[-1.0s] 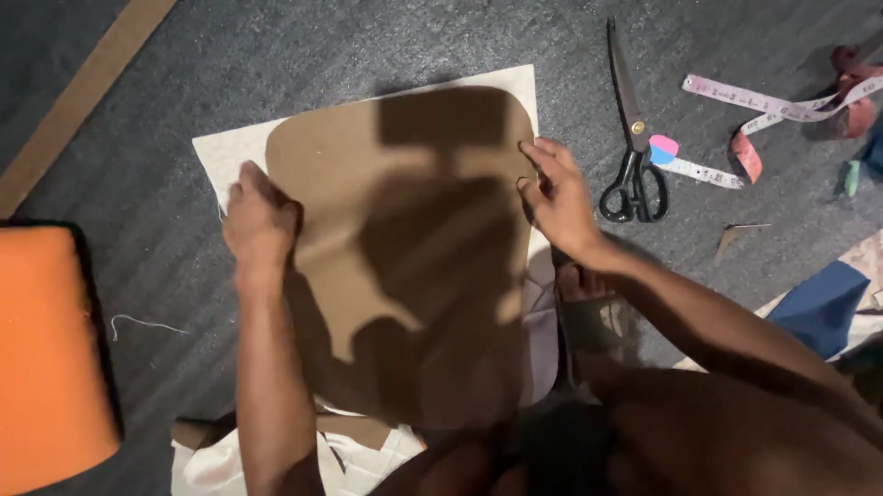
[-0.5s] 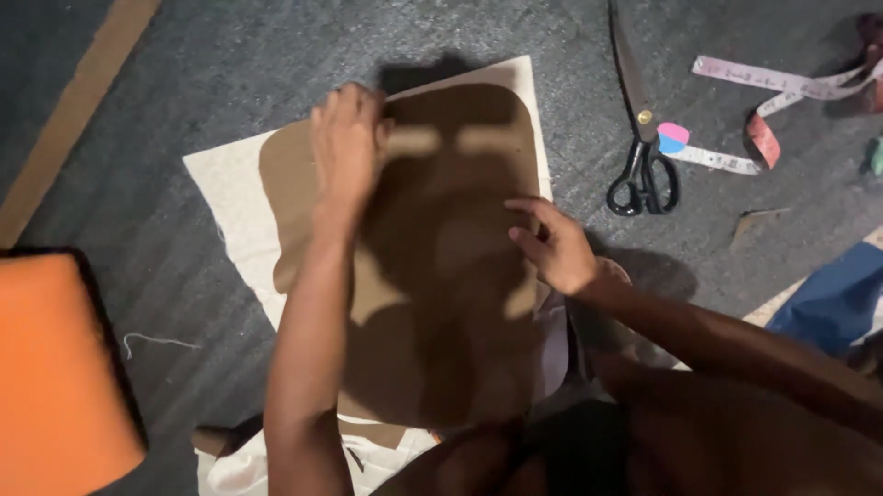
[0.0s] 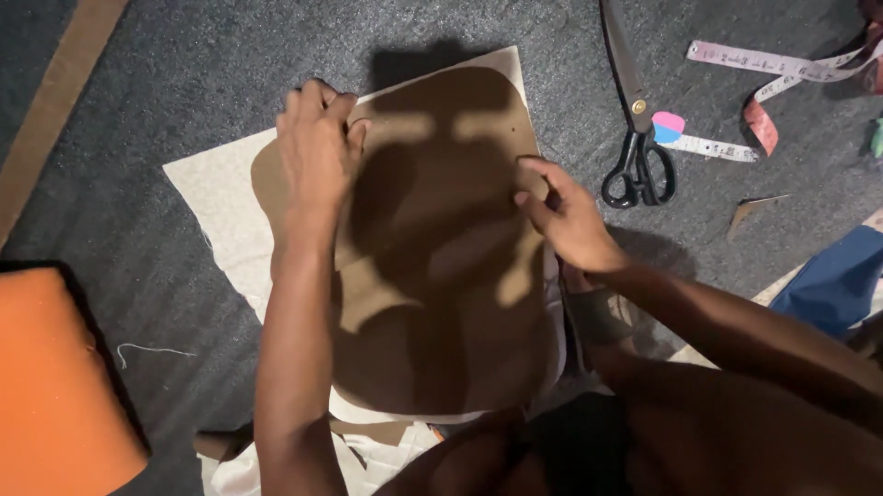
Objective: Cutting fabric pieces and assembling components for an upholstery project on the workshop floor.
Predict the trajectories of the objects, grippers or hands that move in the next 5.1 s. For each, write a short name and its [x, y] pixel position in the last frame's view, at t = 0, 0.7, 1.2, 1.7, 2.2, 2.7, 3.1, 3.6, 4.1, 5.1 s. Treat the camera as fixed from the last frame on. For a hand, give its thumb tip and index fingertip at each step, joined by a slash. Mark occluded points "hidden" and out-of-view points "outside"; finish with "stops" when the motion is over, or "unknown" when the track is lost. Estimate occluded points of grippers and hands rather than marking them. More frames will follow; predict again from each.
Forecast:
brown rounded fabric panel: [407, 241] [418, 247] [423, 247] [417, 243] [421, 249] [416, 265] [400, 256] stops
black-handled tailor scissors: [637, 116] [637, 116] [637, 116] [637, 116] [637, 116] [637, 116] [637, 116] [637, 116] [594, 161] [542, 216]
left hand: [364, 126]/[355, 103] [340, 113]/[331, 94] [342, 115]/[327, 96] [334, 110]/[319, 93] [337, 113]/[322, 99] [353, 127]/[336, 99] [483, 156]/[473, 127] [502, 146]/[471, 110] [510, 151]/[470, 105] [506, 151]/[472, 122]
right hand: [519, 202]/[521, 164] [525, 210]/[530, 163] [530, 210]/[534, 163] [529, 206]/[532, 159] [526, 209]/[532, 163] [517, 213]/[527, 170] [513, 207]/[521, 164] [554, 201]/[550, 172] [599, 222]/[609, 216] [582, 249]/[578, 263]

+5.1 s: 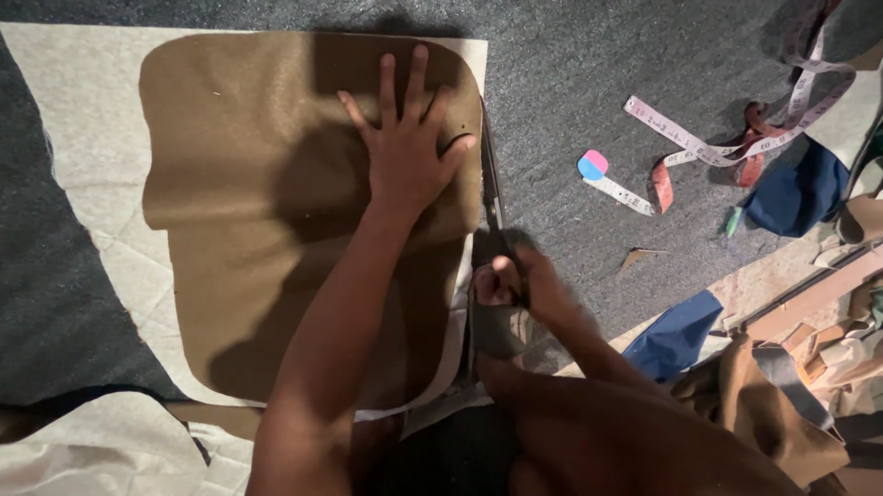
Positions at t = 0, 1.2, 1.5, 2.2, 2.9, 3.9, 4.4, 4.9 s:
black-handled tailor scissors: [497, 214] [497, 199] [499, 191] [511, 162] [519, 127] [521, 82] [519, 64] [525, 55]
left hand: [473, 137]/[445, 93] [475, 137]/[444, 100] [473, 136]/[443, 96] [466, 131]/[434, 92] [462, 134]/[424, 88] stops
right hand: [508, 254]/[500, 267] [500, 246]/[497, 255] [506, 240]/[497, 235] [527, 212]/[529, 220] [553, 177]/[539, 163] [565, 124]/[548, 115] [568, 111]/[563, 106] [576, 105]/[574, 92]

